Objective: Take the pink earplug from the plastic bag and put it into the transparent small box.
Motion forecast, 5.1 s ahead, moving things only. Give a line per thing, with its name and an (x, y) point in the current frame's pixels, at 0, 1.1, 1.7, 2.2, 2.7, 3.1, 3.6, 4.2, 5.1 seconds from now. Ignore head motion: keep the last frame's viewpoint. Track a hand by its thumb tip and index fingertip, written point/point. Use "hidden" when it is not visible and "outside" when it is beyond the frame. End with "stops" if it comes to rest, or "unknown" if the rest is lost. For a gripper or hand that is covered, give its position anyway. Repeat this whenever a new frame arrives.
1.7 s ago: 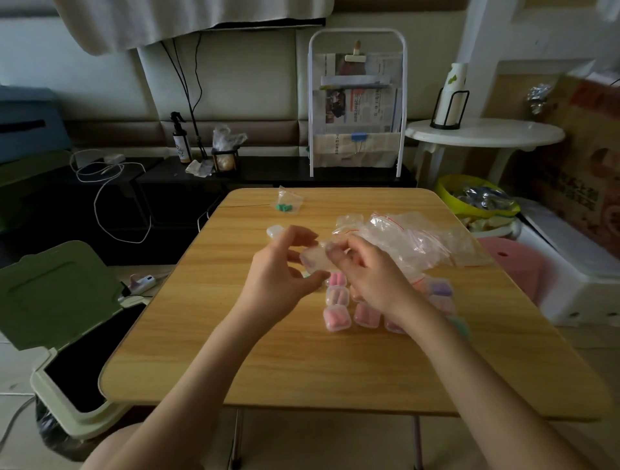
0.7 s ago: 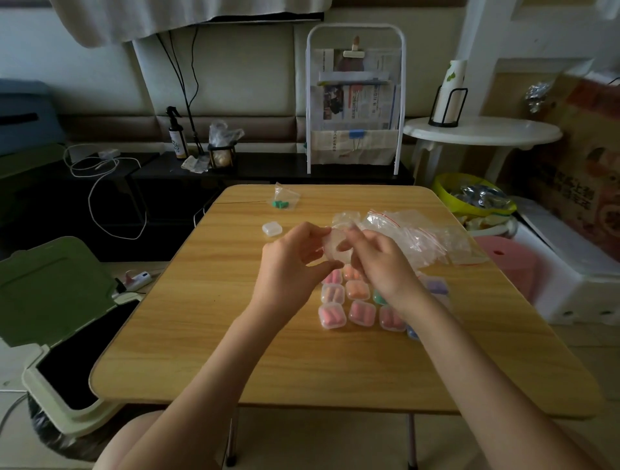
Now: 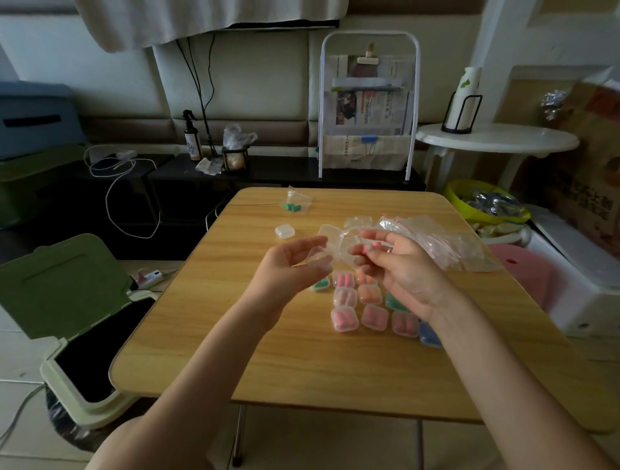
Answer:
small clear box for pink earplugs: (334, 247) (346, 270) (342, 252) (342, 255) (342, 252) (344, 250) (344, 254) (346, 246) (317, 289)
pink earplugs: (373, 248) (345, 258) (354, 244) (335, 254) (342, 257) (343, 257) (341, 256) (346, 246) (317, 289)
left hand: (332, 270)/(329, 242) (343, 261)/(356, 254) (335, 258)/(341, 250) (333, 257)/(339, 250) (336, 254)/(339, 246) (337, 253)/(325, 245) (333, 241)/(336, 248) (339, 248)/(338, 249) (321, 300)/(317, 276)
right hand: (364, 250)/(357, 237) (345, 260)/(339, 250) (353, 245)/(355, 235) (344, 263)/(335, 252) (355, 247)/(341, 237) (360, 238)/(348, 228) (333, 269)/(333, 223) (337, 250)/(341, 223) (312, 289)/(319, 287)

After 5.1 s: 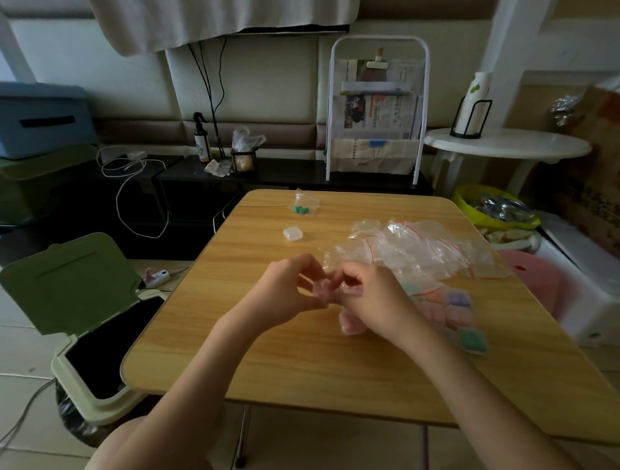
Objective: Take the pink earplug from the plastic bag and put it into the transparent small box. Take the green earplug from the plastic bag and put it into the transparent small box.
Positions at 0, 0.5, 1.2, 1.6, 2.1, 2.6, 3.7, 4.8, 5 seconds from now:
small clear box for pink earplugs: (325, 291) (318, 302) stops
pink earplugs: (325, 291) (318, 302) stops
small clear box for green earplugs: (293, 234) (293, 234) (293, 234) (286, 231) (294, 235) (313, 308) (326, 269) (328, 295) (326, 316)
green earplugs: (301, 209) (301, 209) (301, 209) (287, 217) (274, 242) (265, 300) hidden (267, 323) (267, 323)
small clear zip bag: (304, 204) (304, 204) (304, 204) (288, 213) (272, 231) (276, 282) (276, 319) stops
left hand: (329, 302)/(325, 278) (322, 309)/(323, 285) (268, 259)/(271, 251) (274, 250)/(278, 244) (255, 213)/(282, 246) (266, 246)/(274, 267) (323, 259)/(336, 265) (307, 274)/(310, 257) (301, 325)/(313, 277)
right hand: (320, 291)/(327, 289) (311, 297)/(320, 290) (275, 232)/(294, 194) (276, 218)/(288, 204) (270, 233)/(275, 231) (289, 330)/(291, 296) (318, 282)/(318, 251) (340, 264)/(344, 261) (331, 284)/(332, 282)

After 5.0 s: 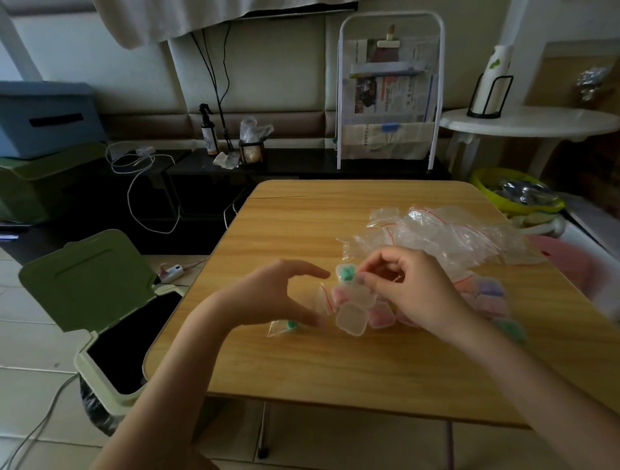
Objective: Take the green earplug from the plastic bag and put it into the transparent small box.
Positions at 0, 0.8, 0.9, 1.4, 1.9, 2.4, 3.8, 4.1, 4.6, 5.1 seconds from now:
small clear box for green earplugs: (355, 310) (335, 325) stops
green earplugs: (290, 324) (309, 312) (312, 308) (350, 244) (357, 245) hidden (329, 220) (342, 231) (347, 235) (342, 239)
small clear zip bag: (300, 318) (317, 292) (320, 285) (348, 245) (351, 250) (349, 243) (356, 230) (360, 234) (360, 238) (356, 244)
left hand: (326, 320)/(335, 269) (322, 280)/(335, 265) (326, 277)/(334, 258) (349, 249)/(338, 253) (349, 255)/(347, 257) (345, 240)/(354, 264) (316, 223)/(324, 227) (334, 238)/(331, 239) (332, 234)/(337, 237) (332, 237)/(330, 236)
right hand: (356, 277)/(357, 274) (333, 274)/(324, 265) (337, 268)/(331, 259) (344, 253)/(353, 257) (339, 260)/(357, 266) (349, 239)/(349, 258) (358, 227)/(345, 209) (347, 246)/(344, 235) (343, 243)/(348, 233) (339, 249)/(333, 235)

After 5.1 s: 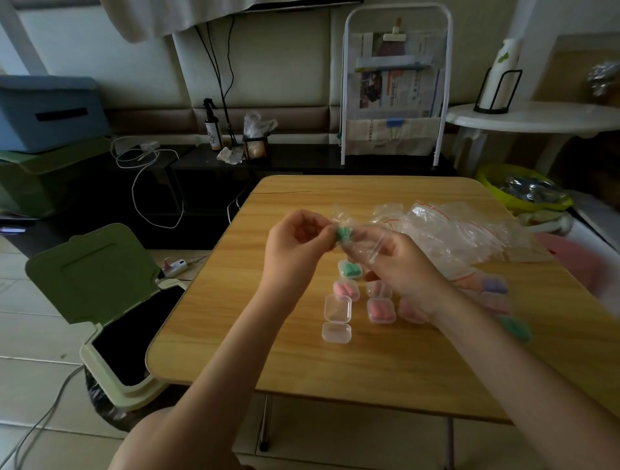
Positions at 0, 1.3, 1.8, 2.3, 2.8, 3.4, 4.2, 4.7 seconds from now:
small clear box for green earplugs: (337, 319) (337, 319) (337, 319) (328, 266) (339, 257) (342, 260) (358, 286) (354, 273)
green earplugs: (344, 234) (415, 207) (435, 223) (376, 242) (349, 261) (361, 258) (354, 278) (354, 266)
small clear zip bag: (358, 237) (390, 214) hidden hidden hidden hidden hidden hidden
left hand: (335, 232)/(332, 230) (335, 228)/(332, 212) (339, 302)/(336, 281) (321, 245)/(318, 242) (334, 241)/(350, 253) (341, 263)/(349, 270) (349, 275)/(366, 276) (349, 272)/(358, 260)
right hand: (341, 244)/(335, 230) (404, 218)/(407, 206) (430, 228)/(440, 215) (368, 253)/(366, 236) (344, 272)/(335, 257) (355, 270)/(351, 257) (364, 281)/(351, 273) (370, 264)/(355, 247)

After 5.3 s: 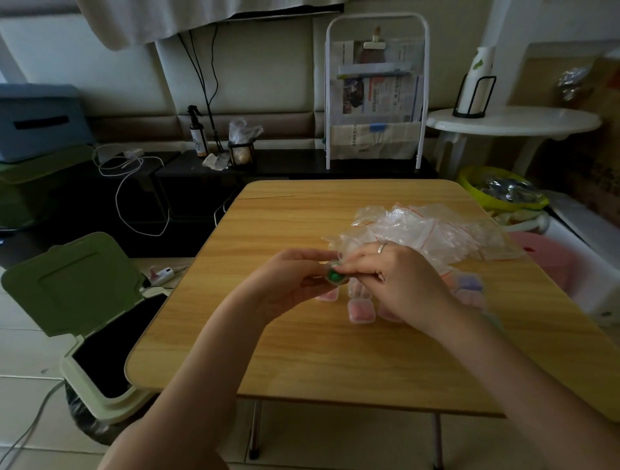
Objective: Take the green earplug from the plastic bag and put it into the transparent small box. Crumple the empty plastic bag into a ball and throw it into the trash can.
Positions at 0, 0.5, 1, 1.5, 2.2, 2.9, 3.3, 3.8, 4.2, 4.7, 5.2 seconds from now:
small clear box for green earplugs: (336, 273) (335, 264) (339, 254) (345, 261) (327, 298) (310, 307) stops
green earplugs: (334, 275) (334, 264) (336, 260) (345, 260) (328, 298) (310, 307) stops
bunch of empty clear plastic bags: (419, 235) (419, 235) (419, 235) (419, 235) (419, 235) (419, 235) (419, 235) (419, 235) (419, 235) (364, 208) (353, 174)
group of filled earplug boxes: (407, 298) (407, 298) (407, 298) (407, 298) (407, 298) (407, 298) (396, 296) (377, 294) stops
left hand: (330, 271)/(343, 260) (329, 271)/(340, 252) (323, 249)/(339, 250) (334, 258)/(344, 263) (323, 306)/(334, 279) (336, 267)/(317, 240) (361, 278)/(351, 255) (353, 265)/(338, 234) (360, 242)/(346, 216) (364, 244)/(336, 207) (360, 203)/(354, 203)
right hand: (352, 275)/(330, 265) (362, 258)/(334, 234) (356, 241)/(344, 212) (339, 266)/(332, 252) (413, 243)/(398, 233) (453, 249)/(468, 228) (421, 276)/(434, 258) (430, 243)/(450, 236) (383, 243)/(408, 185) (372, 231)/(378, 212) (347, 185)/(340, 197)

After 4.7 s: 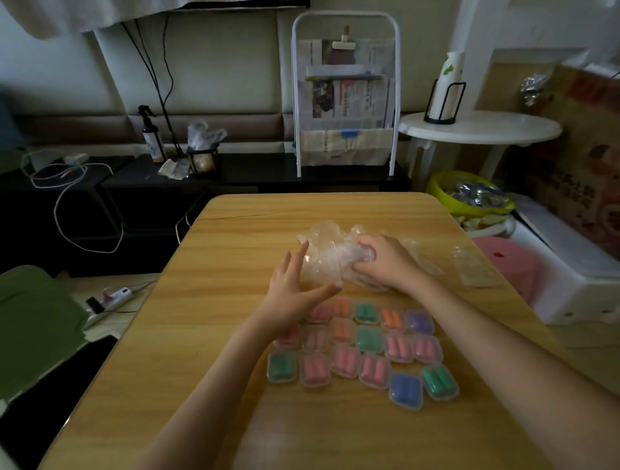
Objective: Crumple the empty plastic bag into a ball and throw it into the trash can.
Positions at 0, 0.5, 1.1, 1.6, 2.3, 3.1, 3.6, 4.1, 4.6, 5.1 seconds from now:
bunch of empty clear plastic bags: (341, 255) (326, 235) (290, 245) (255, 247) (270, 260) (242, 257) (193, 230) (77, 261) outside outside
left hand: (342, 286)/(309, 238) (335, 238)/(329, 232) (271, 216)/(277, 217) (228, 219)/(234, 220) (269, 255)/(263, 259) (246, 228)/(240, 233) (207, 214)/(248, 214) (128, 235)/(168, 228) (11, 271)/(55, 272) (47, 342)/(53, 349)
right hand: (349, 261)/(354, 237) (320, 214)/(313, 228) (328, 233)/(338, 200) (408, 220)/(393, 200) (348, 231)/(330, 223) (244, 252)/(244, 231) (225, 228)/(215, 211) (144, 228)/(140, 236) (18, 293)/(14, 269) (21, 357)/(7, 368)

